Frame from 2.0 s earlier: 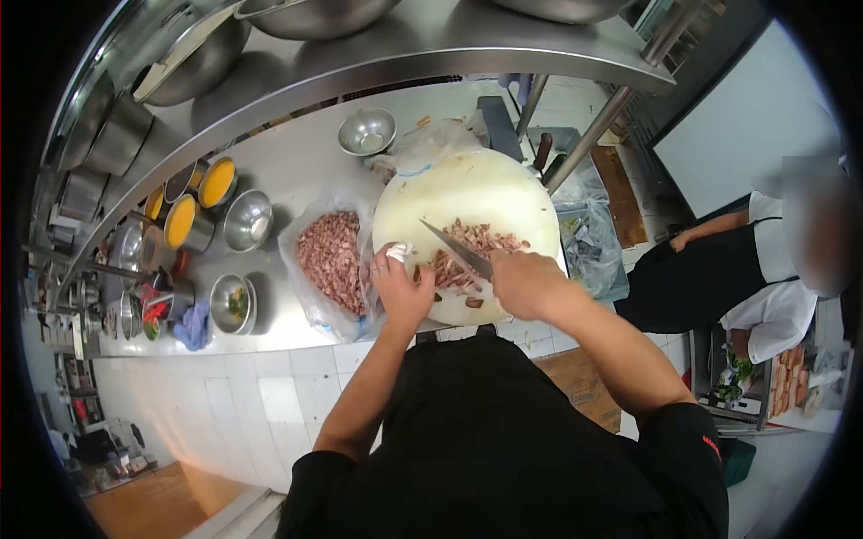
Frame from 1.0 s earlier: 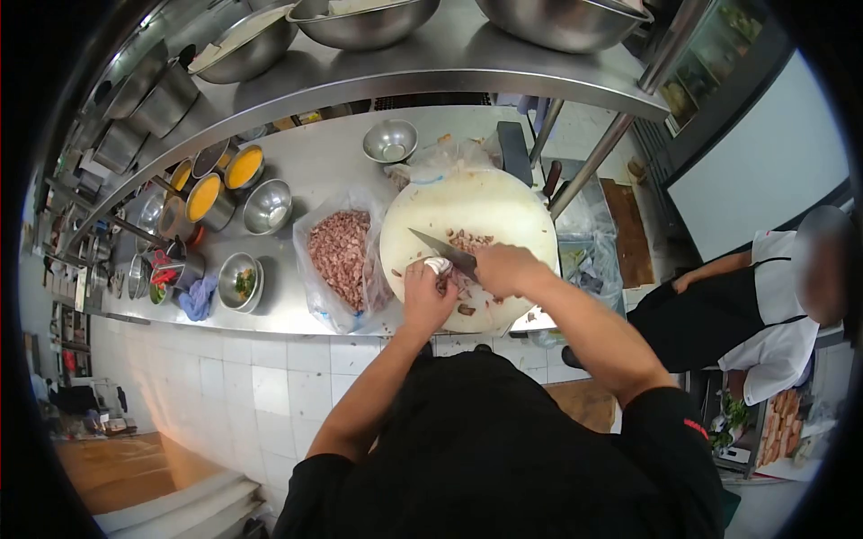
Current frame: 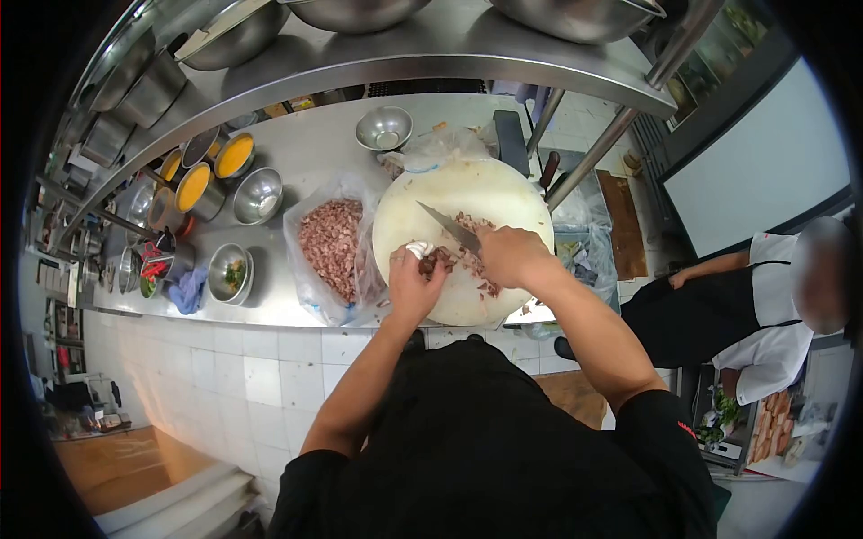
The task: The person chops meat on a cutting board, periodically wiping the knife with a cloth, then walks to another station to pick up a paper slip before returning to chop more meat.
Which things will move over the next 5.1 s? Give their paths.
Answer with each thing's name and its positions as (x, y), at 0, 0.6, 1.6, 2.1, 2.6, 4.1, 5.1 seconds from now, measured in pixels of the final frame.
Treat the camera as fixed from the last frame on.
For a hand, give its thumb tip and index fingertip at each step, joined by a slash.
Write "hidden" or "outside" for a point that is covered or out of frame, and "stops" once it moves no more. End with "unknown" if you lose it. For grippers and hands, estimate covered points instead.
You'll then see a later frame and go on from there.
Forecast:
large kitchen knife: (458, 232) (460, 235) (436, 257) (432, 259) (427, 266) (462, 251) (455, 266)
left hand: (438, 260)/(425, 245) (451, 261)/(445, 245) (431, 273)/(424, 262) (426, 278)/(422, 267) (422, 285)/(417, 277) (432, 286)/(426, 263) (425, 281)/(427, 261)
right hand: (494, 254)/(491, 245) (494, 259)/(493, 252) (480, 272)/(481, 272) (477, 285)/(476, 285) (468, 286)/(468, 283) (501, 307)/(502, 287) (511, 319)/(506, 295)

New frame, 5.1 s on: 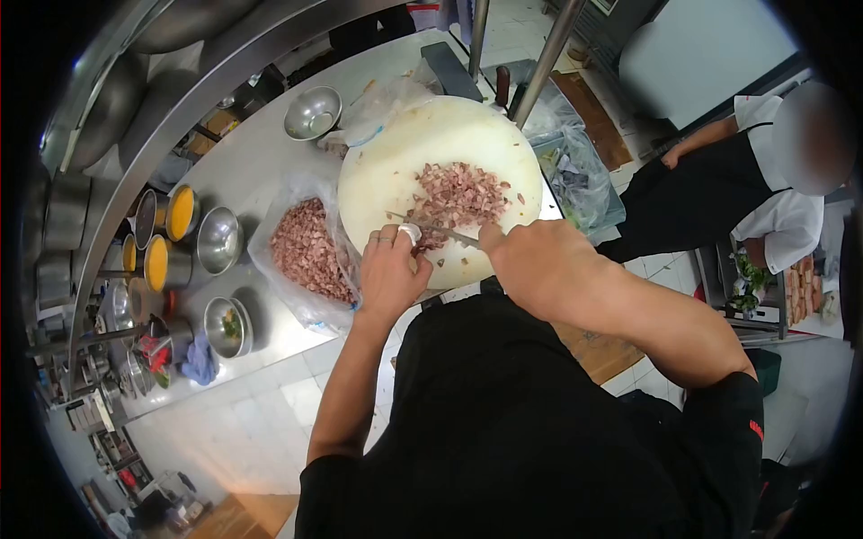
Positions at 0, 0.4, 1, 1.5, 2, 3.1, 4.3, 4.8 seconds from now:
large kitchen knife: (442, 230) (451, 223) (431, 223) (430, 225) (430, 203) (416, 242) (399, 226) (401, 238)
left hand: (417, 253)/(410, 233) (418, 255)/(406, 229) (420, 260)/(414, 247) (423, 260)/(414, 246) (422, 251)/(411, 233) (413, 258)/(406, 249) (417, 268)/(395, 256) (391, 287)/(377, 281)
right hand: (527, 267)/(512, 242) (506, 263)/(499, 239) (489, 260)/(485, 248) (488, 260)/(485, 251) (526, 261)/(513, 234) (481, 266)/(477, 252) (458, 235)/(457, 232) (458, 238)/(457, 233)

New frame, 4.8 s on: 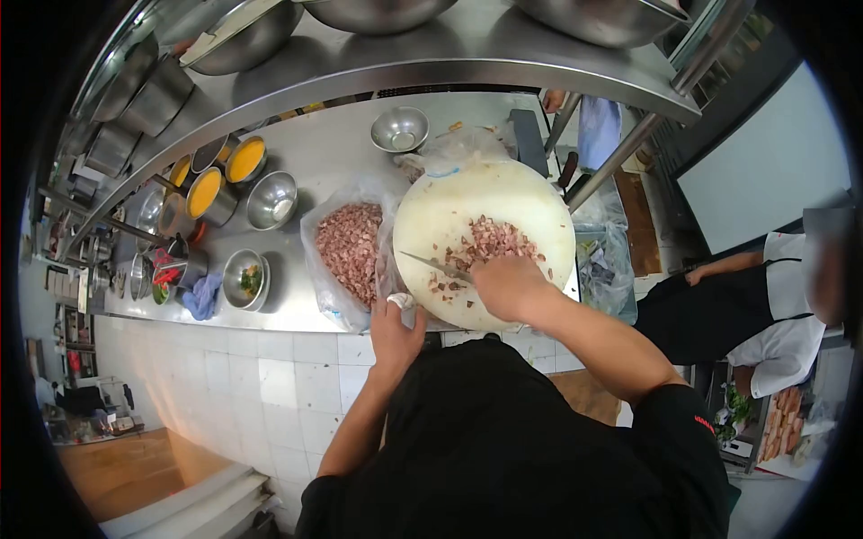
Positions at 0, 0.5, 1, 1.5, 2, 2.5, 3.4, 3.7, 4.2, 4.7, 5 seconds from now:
large kitchen knife: (444, 268) (477, 237) (521, 217) (523, 224) (503, 226) (483, 233) (468, 232) (473, 229) (437, 248) (449, 254) (441, 255)
pile of chopped meat: (489, 247) (489, 247) (515, 259) (491, 258) stops
left hand: (415, 307)/(406, 297) (476, 306)/(432, 264) (519, 245)/(481, 201) (494, 238)/(481, 224) (461, 253)/(450, 243) (433, 255)/(433, 245) (427, 262)/(426, 248) (427, 262)/(424, 248) (408, 289)/(398, 272) (426, 300)/(414, 286) (426, 311)/(413, 298)
right hand: (490, 286)/(490, 282) (518, 258)/(515, 254) (552, 238)/(554, 234) (555, 256)/(557, 241) (532, 259)/(532, 242) (513, 263)/(516, 260) (485, 262)/(498, 260) (490, 264)/(501, 267) (475, 272)/(476, 267) (496, 262)/(489, 256) (493, 259)/(488, 257)

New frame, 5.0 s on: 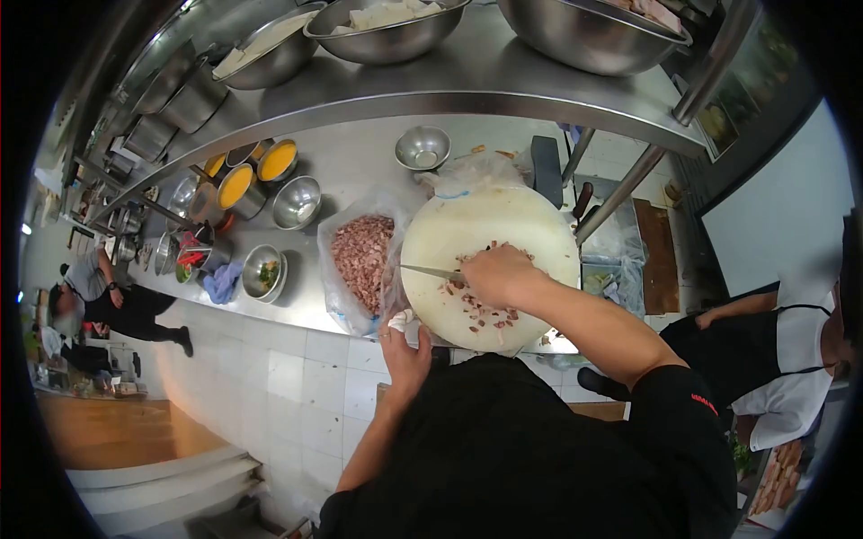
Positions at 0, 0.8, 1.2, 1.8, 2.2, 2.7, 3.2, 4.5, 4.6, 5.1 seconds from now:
large kitchen knife: (440, 274) (533, 237) (522, 240) (514, 235) (521, 230) (491, 238) (505, 238) (500, 232) (493, 232) (520, 228)
pile of chopped meat: (485, 291) (516, 271) (501, 271) stops
left hand: (422, 324)/(410, 311) (505, 257)/(473, 227) (468, 275)/(454, 251) (456, 284)/(446, 262) (452, 288)/(443, 268) (450, 290)/(440, 272) (439, 268)/(439, 272) (481, 287)/(465, 264) (479, 285)/(464, 262) (491, 322)/(458, 276)
right hand: (488, 283)/(486, 280) (560, 250)/(563, 252) (554, 277)/(551, 265) (532, 257)/(540, 248) (544, 258)/(548, 251) (515, 272)/(519, 266) (523, 259)/(533, 262) (530, 267)/(529, 262) (523, 260)/(522, 250) (546, 254)/(549, 255)

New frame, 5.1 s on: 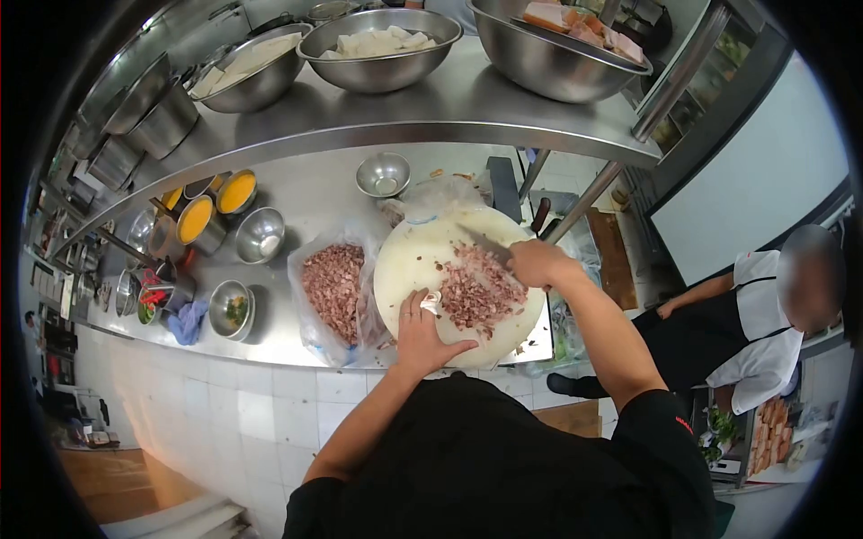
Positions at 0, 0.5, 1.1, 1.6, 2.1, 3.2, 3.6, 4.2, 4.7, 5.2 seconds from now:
large kitchen knife: (491, 247) (478, 261) (444, 281) (485, 240) (548, 278) (461, 247) (544, 260) (508, 304) (396, 279) (257, 319)
pile of chopped meat: (479, 287) (479, 287) (479, 287) (479, 287) (479, 286) (326, 281) hidden hidden hidden hidden
left hand: (472, 337)/(436, 297) (453, 290)/(433, 278) (408, 351)/(391, 334) (472, 338)/(424, 308) (479, 292)/(420, 252) (342, 258)/(324, 256) (455, 282)/(431, 261) (464, 305)/(435, 294) (327, 292)/(313, 276) (244, 427)/(248, 429)
right hand: (518, 268)/(520, 269) (514, 286)/(515, 286) (490, 292)/(483, 290) (514, 260)/(515, 252) (561, 293)/(562, 299) (491, 276)/(494, 267) (555, 278)/(557, 274) (524, 320)/(523, 324) (412, 304)/(411, 280) (272, 361)/(261, 336)

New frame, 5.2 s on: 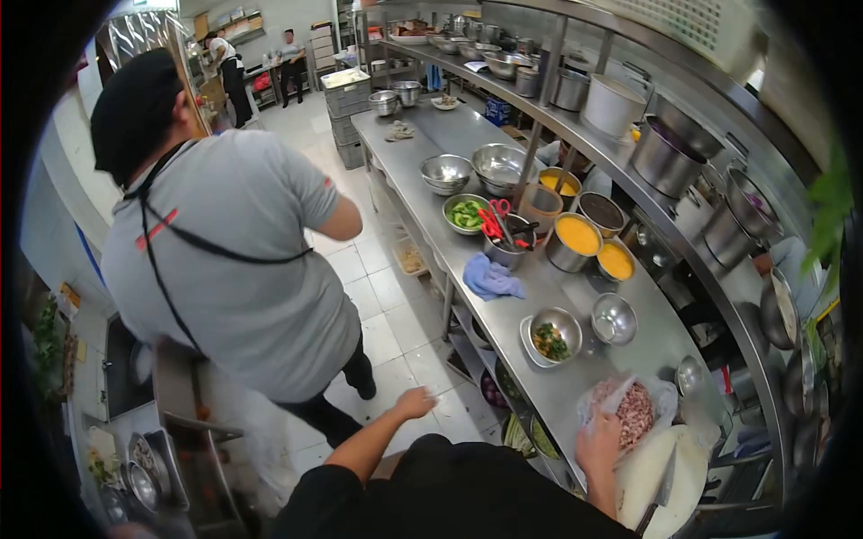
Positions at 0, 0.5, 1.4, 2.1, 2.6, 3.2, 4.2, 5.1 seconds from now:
large kitchen knife: (614, 399) (440, 315) hidden (344, 146) hidden hidden hidden hidden
left hand: (437, 396)/(429, 395) (335, 445)/(328, 452) (275, 281)/(272, 293) (273, 189)/(267, 199) (256, 158)/(254, 164) (255, 106)/(253, 110) (275, 92)/(274, 94) (287, 84)/(285, 87)
right hand: (584, 429)/(599, 408) (450, 327)/(449, 322) (390, 227)/(393, 231) (346, 139)/(349, 141) (329, 132)/(329, 134) (296, 123)/(298, 125) (298, 96)/(299, 97) (329, 27)/(329, 26)

